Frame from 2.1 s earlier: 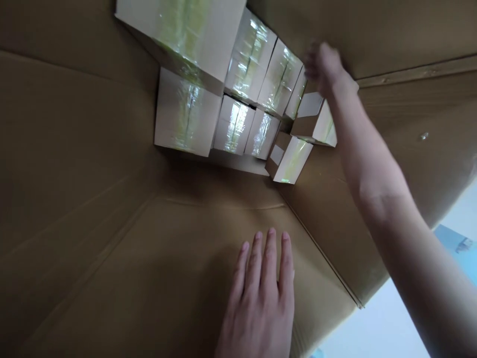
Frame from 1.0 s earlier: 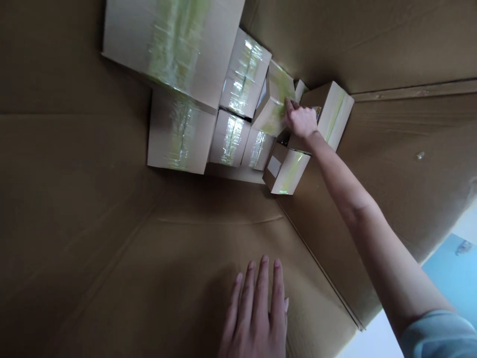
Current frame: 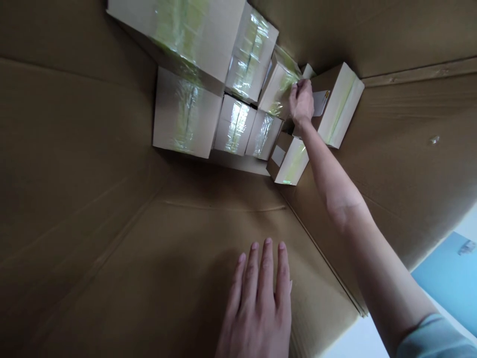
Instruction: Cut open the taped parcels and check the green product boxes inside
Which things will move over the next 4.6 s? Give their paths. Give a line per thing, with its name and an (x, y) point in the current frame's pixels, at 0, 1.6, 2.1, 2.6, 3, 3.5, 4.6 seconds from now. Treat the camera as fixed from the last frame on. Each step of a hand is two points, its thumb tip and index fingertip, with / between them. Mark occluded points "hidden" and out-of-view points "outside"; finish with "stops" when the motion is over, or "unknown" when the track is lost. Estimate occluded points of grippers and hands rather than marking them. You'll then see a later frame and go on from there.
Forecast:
small taped cardboard parcel: (280, 84) (290, 69) (290, 69) (290, 69) (290, 69) (290, 69) hidden
small taped cardboard parcel: (264, 135) (260, 149) (260, 153) (263, 144) (263, 144) (263, 144) hidden
left hand: (275, 286)/(284, 246) (263, 273)/(271, 238) (262, 278)/(270, 242) (262, 281)/(272, 242) (247, 239)/(246, 217) unknown
right hand: (293, 87)/(295, 82) (254, 158)/(254, 147) (237, 185)/(240, 178) (251, 180)/(248, 172) (256, 213)/(259, 203) (326, 340)/(311, 291) unknown

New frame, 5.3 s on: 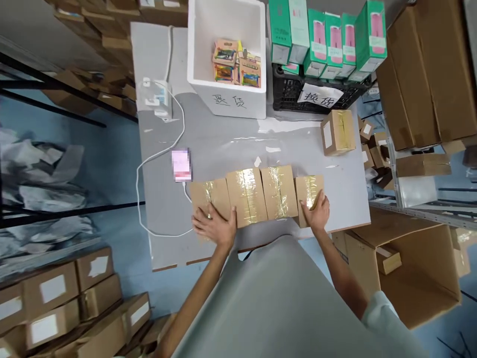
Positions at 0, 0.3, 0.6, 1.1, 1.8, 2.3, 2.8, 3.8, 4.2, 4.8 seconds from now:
large taped cardboard parcel: (210, 200) (210, 200) (209, 203) (211, 208) (224, 160) (228, 141) stops
tall taped cardboard parcel: (247, 196) (246, 195) (245, 199) (247, 200) (259, 160) (262, 143) stops
medium taped cardboard parcel: (279, 192) (278, 192) (279, 195) (279, 195) (289, 159) (291, 146) stops
low yellow-taped cardboard parcel: (309, 196) (310, 197) (310, 197) (312, 196) (317, 159) (318, 147) (318, 147) (310, 144) (312, 144) (325, 142)
small taped parcel with white label: (338, 132) (338, 132) (338, 132) (338, 132) (338, 132) (338, 132) (338, 132) (334, 130) (349, 167) (307, 218)
left hand: (233, 207)/(209, 204) (234, 207)/(209, 204) (234, 206)/(211, 203) (238, 230)/(224, 214) (245, 184)/(243, 170) (250, 167)/(244, 151) (252, 166)/(243, 150) (309, 168)/(305, 153) (312, 167)/(307, 152) (289, 199)/(290, 192)
right hand: (303, 201)/(323, 191) (304, 201)/(323, 192) (305, 199)/(323, 190) (292, 225)/(301, 207) (295, 181)/(296, 169) (296, 171)/(297, 160) (303, 170)/(298, 158) (324, 146)/(338, 132) (338, 180)/(354, 173) (305, 237)/(317, 218)

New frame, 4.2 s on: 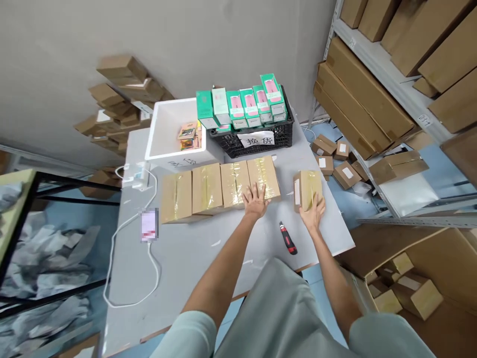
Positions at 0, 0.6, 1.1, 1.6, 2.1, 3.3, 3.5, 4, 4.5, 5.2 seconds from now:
small taped parcel with white label: (308, 189) (261, 259) (217, 276) (215, 272) stops
left hand: (268, 199)/(262, 186) (237, 241)/(245, 232) (208, 280)/(205, 264) (207, 273)/(208, 259) (209, 279)/(210, 266) (215, 275)/(211, 264) (215, 276)/(211, 264) (211, 276)/(210, 264) stops
right hand: (301, 205)/(317, 194) (266, 283)/(276, 256) (249, 279)/(231, 261) (268, 254)/(269, 237) stops

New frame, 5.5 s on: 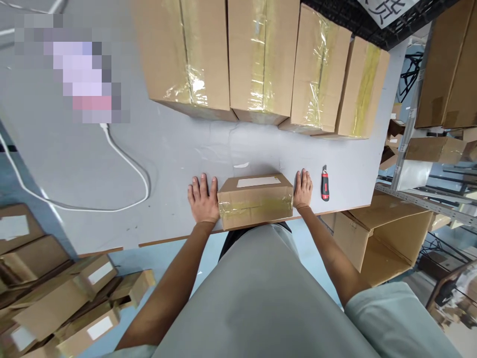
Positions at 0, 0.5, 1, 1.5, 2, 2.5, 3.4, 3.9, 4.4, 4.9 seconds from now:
left hand: (218, 193)/(215, 178) (220, 192)/(216, 177) (226, 191)/(218, 177) (227, 190)/(217, 177) (223, 190)/(216, 176) (225, 190)/(217, 176) (231, 191)/(219, 176) (231, 191)/(219, 175) (231, 190)/(217, 175) (226, 190)/(213, 174)

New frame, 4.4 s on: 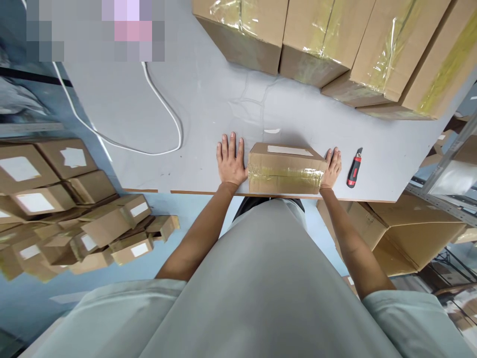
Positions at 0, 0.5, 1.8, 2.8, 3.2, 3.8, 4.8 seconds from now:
left hand: (256, 156)/(244, 137) (251, 155)/(240, 136) (251, 155)/(243, 139) (247, 156)/(242, 139) (247, 156)/(242, 138) (247, 156)/(241, 138) (253, 168)/(250, 147)
right hand: (320, 164)/(328, 149) (318, 163)/(326, 149) (318, 163)/(326, 150) (315, 163)/(325, 150) (316, 164)/(325, 150) (316, 165)/(325, 151) (315, 171)/(313, 158)

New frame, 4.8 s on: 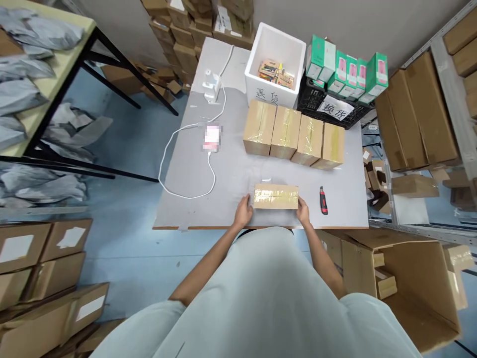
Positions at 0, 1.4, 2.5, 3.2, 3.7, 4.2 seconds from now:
left hand: (254, 205)/(252, 194) (255, 211)/(255, 204) unknown
right hand: (297, 203)/(295, 196) (291, 211)/(292, 207) (300, 207)/(299, 204) (290, 207)/(291, 199) (292, 211)/(293, 206) (292, 209)/(291, 204)

